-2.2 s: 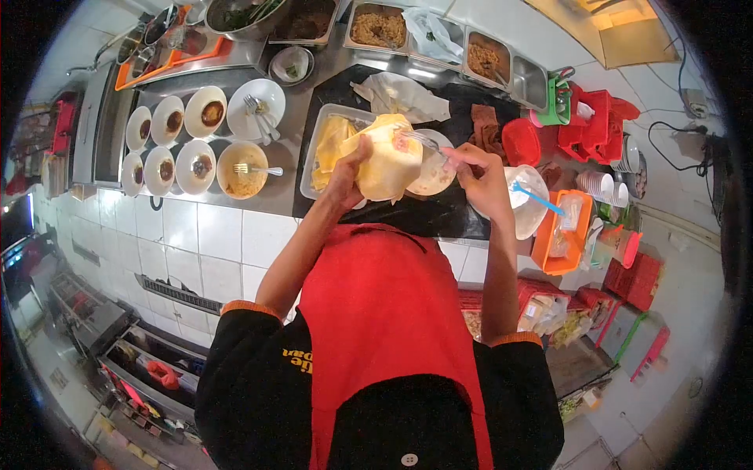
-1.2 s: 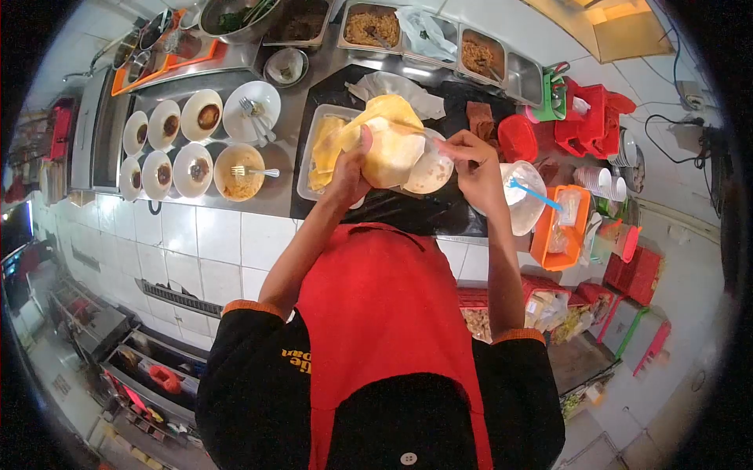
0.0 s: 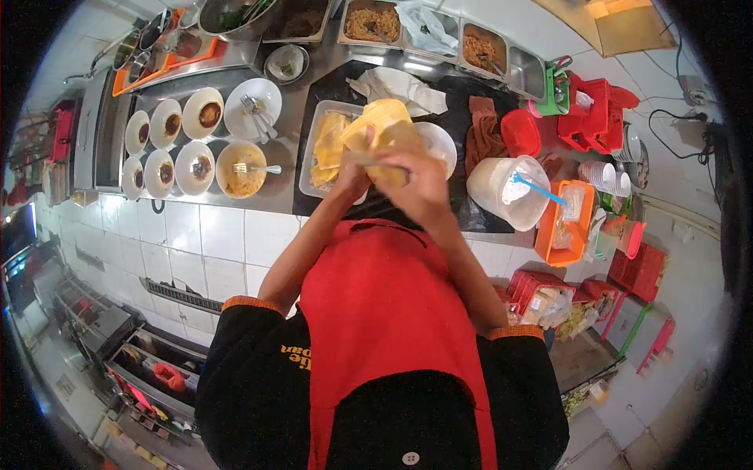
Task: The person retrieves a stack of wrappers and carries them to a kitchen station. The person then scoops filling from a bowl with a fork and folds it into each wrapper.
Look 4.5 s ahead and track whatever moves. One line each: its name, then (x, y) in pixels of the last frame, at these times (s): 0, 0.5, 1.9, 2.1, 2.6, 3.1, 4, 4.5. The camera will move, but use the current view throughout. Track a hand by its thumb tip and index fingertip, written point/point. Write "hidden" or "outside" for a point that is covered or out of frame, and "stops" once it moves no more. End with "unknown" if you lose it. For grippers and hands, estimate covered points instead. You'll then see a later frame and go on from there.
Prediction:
stack of yellow wrappers: (382, 140) (330, 140) (367, 139) (374, 142) (372, 144) (385, 149) (338, 144) (341, 146)
metal fork: (379, 160) (426, 166) (444, 150) (432, 137) (426, 143) (422, 143) (430, 164) (421, 170)
left hand: (367, 133)/(379, 133) (296, 135)/(320, 124) (341, 132)/(365, 129) (358, 140)/(375, 138) (344, 134)/(374, 128) (373, 135)/(390, 134) (306, 137)/(334, 129) (315, 137)/(342, 133)
right hand: (382, 177)/(388, 161) (435, 174)/(431, 169) (456, 156)/(448, 143) (459, 156)/(443, 141) (443, 154)/(426, 139) (410, 159)/(421, 143) (436, 172)/(432, 168) (429, 173)/(426, 170)

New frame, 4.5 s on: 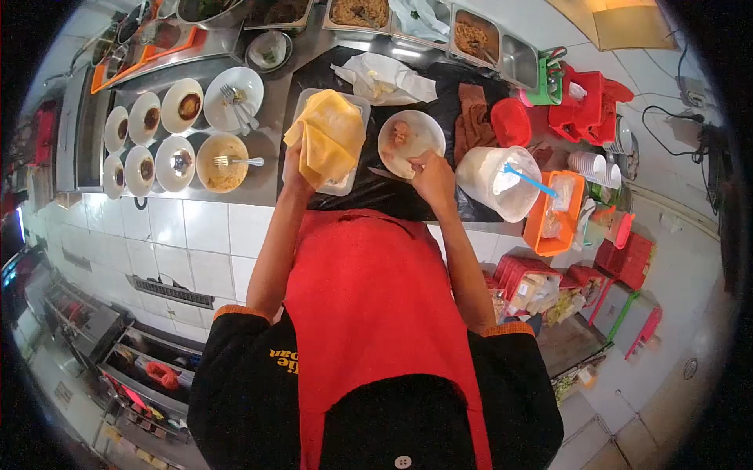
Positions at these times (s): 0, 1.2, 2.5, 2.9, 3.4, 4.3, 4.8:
stack of yellow wrappers: (326, 136) (358, 133) (329, 130) (320, 129) (325, 134) (362, 140) (359, 137)
metal fork: (409, 160) (422, 124) (404, 139) (415, 155) (415, 151) (407, 128) (418, 129)
left hand: (298, 128)/(327, 123) (346, 136)/(354, 121) (298, 123)/(326, 117) (288, 125)/(316, 118) (296, 130)/(320, 124) (335, 125)/(365, 128) (341, 133)/(356, 127)
right hand: (418, 163)/(414, 160) (445, 138)/(426, 126) (410, 160)/(406, 147) (420, 162)/(418, 157) (420, 159)/(419, 156) (422, 139)/(415, 128) (443, 141)/(425, 129)

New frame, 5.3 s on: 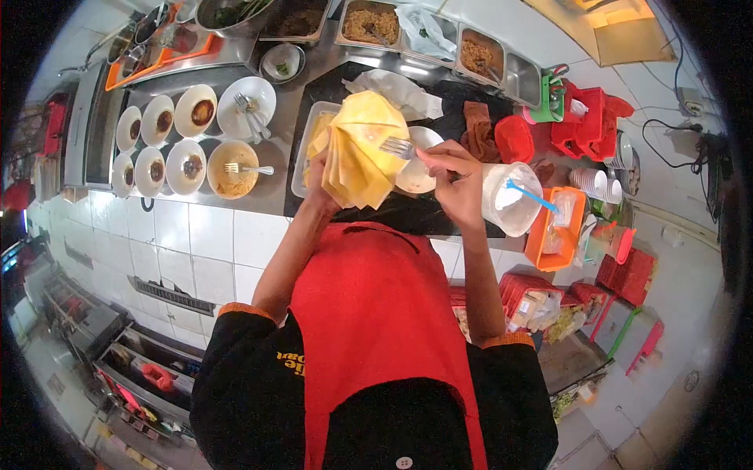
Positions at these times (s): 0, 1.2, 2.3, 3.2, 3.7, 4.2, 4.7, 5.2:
stack of yellow wrappers: (362, 149) (325, 141) (334, 147) (327, 147) (371, 160) (359, 143) (353, 142) (369, 142)
metal fork: (415, 153) (420, 164) (414, 172) (438, 183) (432, 152) (441, 150) (417, 148) (373, 159)
left hand: (326, 139)/(360, 133) (287, 139)/(314, 131) (304, 140)/(331, 136) (303, 140)/(327, 138) (349, 148)/(372, 150) (333, 139)/(354, 140) (316, 134)/(350, 129) (347, 135)/(375, 140)
right hand: (437, 165)/(422, 152) (430, 174)/(426, 167) (421, 180)/(418, 172) (446, 188)/(442, 184) (449, 170)/(440, 157) (458, 164)/(445, 152) (439, 162)/(428, 149) (386, 173)/(389, 155)

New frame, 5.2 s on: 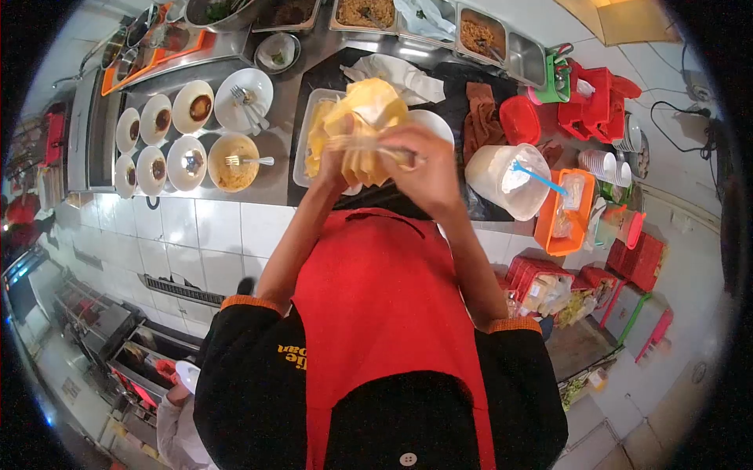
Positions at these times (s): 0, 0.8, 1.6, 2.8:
stack of yellow wrappers: (367, 127) (327, 138) (333, 144) (377, 141)
metal fork: (371, 145) (430, 153) (425, 167) (433, 144)
left hand: (344, 121)/(374, 124) (286, 132)/(316, 125) (243, 13)/(249, 0) (335, 131)/(369, 124)
right hand: (385, 158)/(387, 139) (434, 159)/(430, 156) (434, 173)/(428, 166) (455, 158)/(436, 142)

